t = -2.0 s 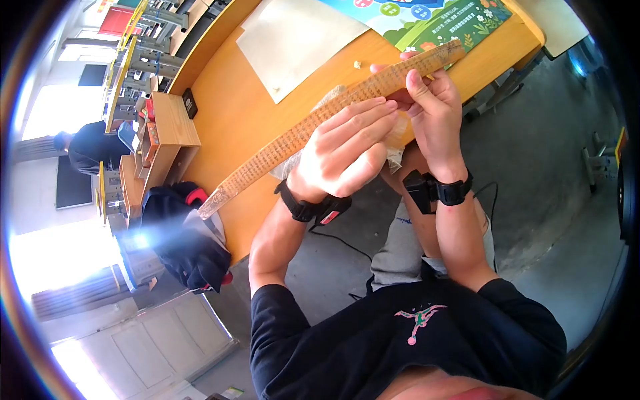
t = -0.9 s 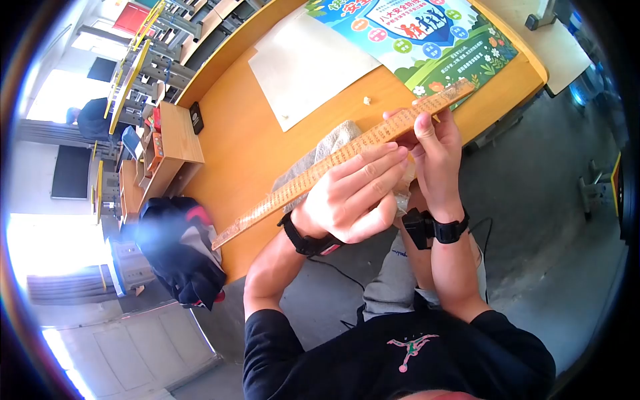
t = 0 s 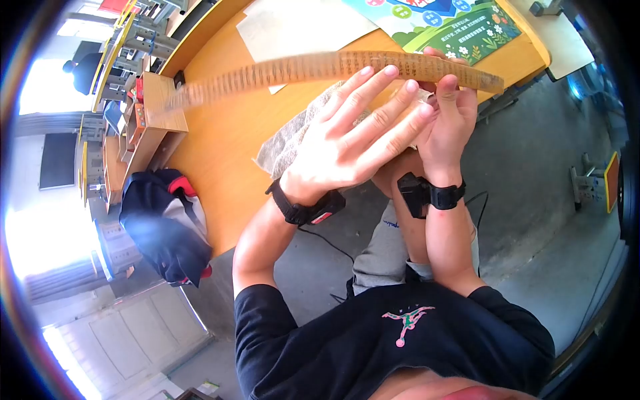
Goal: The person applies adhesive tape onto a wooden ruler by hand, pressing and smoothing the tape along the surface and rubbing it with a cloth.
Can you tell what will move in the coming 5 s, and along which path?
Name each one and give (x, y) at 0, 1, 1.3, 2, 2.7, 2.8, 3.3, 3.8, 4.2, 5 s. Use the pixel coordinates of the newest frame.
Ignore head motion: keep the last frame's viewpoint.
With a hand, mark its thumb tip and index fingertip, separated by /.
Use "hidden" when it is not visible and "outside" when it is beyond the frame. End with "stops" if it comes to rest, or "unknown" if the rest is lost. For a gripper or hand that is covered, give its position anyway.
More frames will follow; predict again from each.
long wooden ruler: (318, 67) (324, 36) (313, 49) (304, 42) (269, 26) (269, 24) (284, 18) (274, 31) (262, 41) (280, 43)
piece of clear adhesive tape: hidden (372, 99) (361, 104) (360, 112) (368, 103) (368, 101) (371, 100) (362, 94) (364, 103) (366, 101)
left hand: (396, 131)/(426, 108) (366, 88)/(353, 87) (352, 77)/(349, 91) (340, 74)/(347, 100) (346, 84)/(348, 97) (348, 84)/(350, 98) (352, 88)/(355, 93) (360, 99)/(350, 70) (349, 81)/(352, 81) (346, 79)/(343, 76)
right hand: (457, 80)/(450, 55) (407, 95)/(423, 91) (392, 100)/(406, 104) (393, 98)/(412, 92) (403, 94)/(422, 89) (403, 91)/(421, 88) (404, 92)/(419, 90) (409, 92)/(429, 90) (405, 90)/(423, 89) (403, 88)/(415, 82)

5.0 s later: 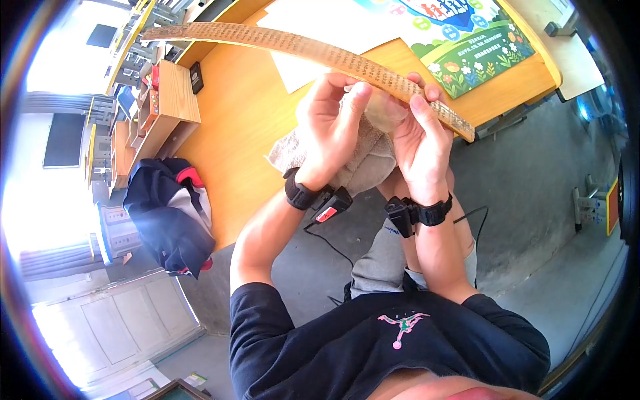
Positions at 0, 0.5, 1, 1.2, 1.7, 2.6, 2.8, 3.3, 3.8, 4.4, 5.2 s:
long wooden ruler: (303, 46) (316, 50) (307, 59) (303, 61) (322, 51) (316, 57) (307, 61) (313, 61) (315, 67) (303, 73) (303, 76)
piece of clear adhesive tape: (381, 109) (375, 107) (375, 108) (371, 107) (368, 94) (370, 103) (375, 100) (378, 97) (375, 101) (389, 106) (380, 106)
left hand: (363, 86)/(360, 83) (352, 82)/(358, 83) (347, 81)/(352, 87) (342, 80)/(347, 83) (341, 78)/(346, 75) (338, 76)/(340, 76) (338, 81)/(338, 81) (335, 79)/(338, 80) (332, 79)/(360, 92) (357, 86)/(372, 90) (357, 85)/(373, 99)
right hand: (417, 99)/(428, 94) (414, 103)/(433, 100) (410, 97)/(422, 88) (406, 96)/(415, 86) (408, 94)/(422, 85) (403, 99)/(418, 88) (409, 91)/(410, 85) (408, 92)/(408, 86) (416, 90)/(413, 85) (424, 89)/(416, 84) (430, 86)/(412, 79)

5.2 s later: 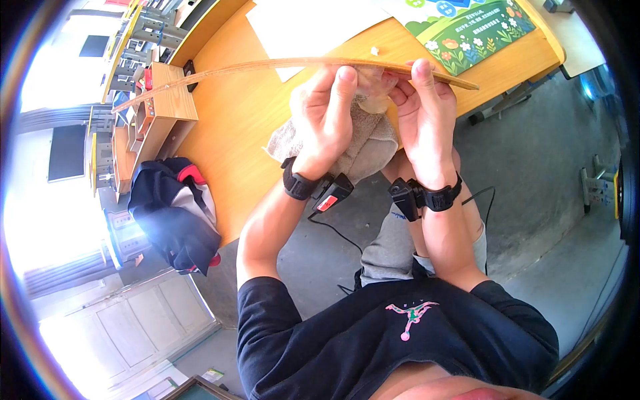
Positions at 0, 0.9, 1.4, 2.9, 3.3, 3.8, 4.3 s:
long wooden ruler: (290, 63) (292, 66) (289, 70) (279, 95) (295, 62) (337, 67) (319, 75)
piece of clear adhesive tape: (373, 88) (377, 91) (377, 94) (382, 100) (385, 86) (384, 91) (387, 100)
left hand: (347, 68)/(366, 81) (354, 70)/(371, 88) (356, 74)/(369, 93) (377, 103)/(372, 111) (399, 116)/(381, 96) (382, 83)/(391, 87) (373, 82)/(394, 94)
right hand: (425, 63)/(405, 57) (430, 60)/(405, 51) (431, 57)/(406, 53) (440, 60)/(412, 56) (458, 67)/(434, 51) (430, 83)/(432, 67) (437, 59)/(420, 54)

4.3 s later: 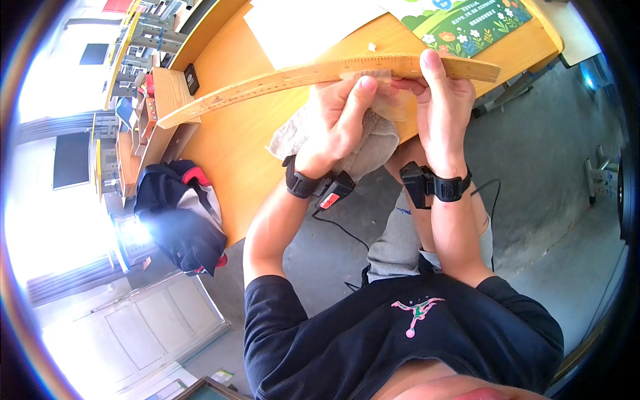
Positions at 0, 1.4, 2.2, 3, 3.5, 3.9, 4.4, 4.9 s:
long wooden ruler: (315, 73) (318, 61) (320, 40) (320, 3) (331, 4) (332, 9) (331, 8) (334, 19)
piece of clear adhesive tape: (384, 95) (381, 99) (403, 97) (410, 93) (389, 68) (403, 75) (401, 66) (405, 77)
left hand: (368, 77)/(391, 88) (356, 72)/(371, 86) (392, 101)/(371, 89) (400, 110)/(404, 86) (386, 88)/(376, 79) (387, 96)/(388, 85) (397, 101)/(396, 67) (395, 95)/(396, 70)
right hand: (431, 52)/(415, 47) (444, 55)/(429, 43) (456, 47)/(439, 37) (482, 53)/(461, 40) (486, 53)/(464, 39) (480, 52)/(459, 41) stops

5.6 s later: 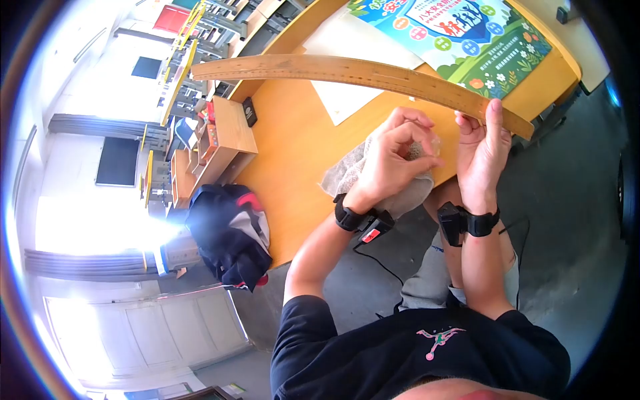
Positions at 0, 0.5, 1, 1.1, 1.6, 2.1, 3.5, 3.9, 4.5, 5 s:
long wooden ruler: (362, 73) (359, 76) (364, 82) (372, 82) (396, 96) (390, 100) (360, 120) (372, 120) (373, 134) (366, 148)
piece of clear adhesive tape: (432, 146) (438, 154) (436, 217) (440, 236) hidden hidden hidden hidden hidden hidden
left hand: (432, 162)/(428, 144) (435, 156)/(440, 151) (438, 228)/(437, 204) (442, 250)/(431, 219) (386, 263)/(394, 254) (363, 251)/(363, 243) (373, 125)/(351, 90) (374, 130)/(350, 94) (379, 157)/(350, 111) (375, 203)/(352, 127)
right hand: (495, 100)/(477, 90) (494, 98)/(474, 94) (492, 97)/(473, 90) (494, 97)/(475, 90) (503, 106)/(478, 91) (505, 109)/(477, 95) (518, 101)/(495, 92) (510, 99)/(490, 92) (524, 107)/(496, 88) (541, 123)/(502, 84)

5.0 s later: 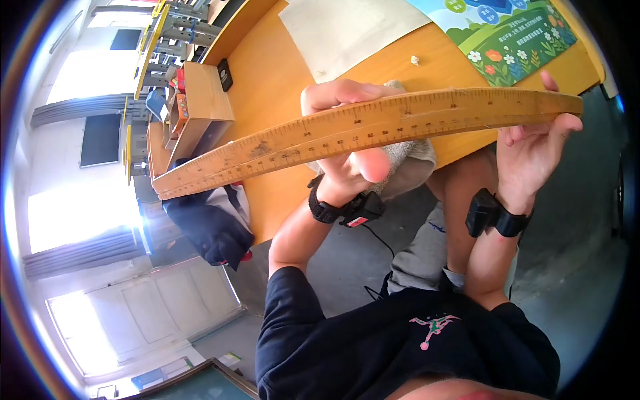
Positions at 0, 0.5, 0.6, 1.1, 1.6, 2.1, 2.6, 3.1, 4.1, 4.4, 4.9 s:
long wooden ruler: (365, 124) (418, 96) (427, 95) (411, 90) (386, 83) (355, 87) (362, 93) (400, 62) outside (203, 26) (214, 22)
left hand: (375, 210)/(347, 96) (318, 140)/(343, 81) (305, 123)/(347, 86) (343, 86)/(357, 89) (328, 79)/(364, 71) (291, 79)/(305, 42) (320, 91)/(352, 83) (271, 71)/(294, 64) (298, 63)/(298, 80) (262, 66)/(276, 72) (288, 71)/(282, 62)
right hand: (579, 128)/(539, 67) (584, 136)/(530, 68) (574, 129)/(531, 95) (555, 100)/(539, 115) (565, 101)/(547, 123) (567, 104)/(545, 115) (573, 109)/(552, 119) (581, 122)/(558, 114) (603, 140)/(584, 133) (566, 108)/(552, 112) (567, 107)/(553, 110)

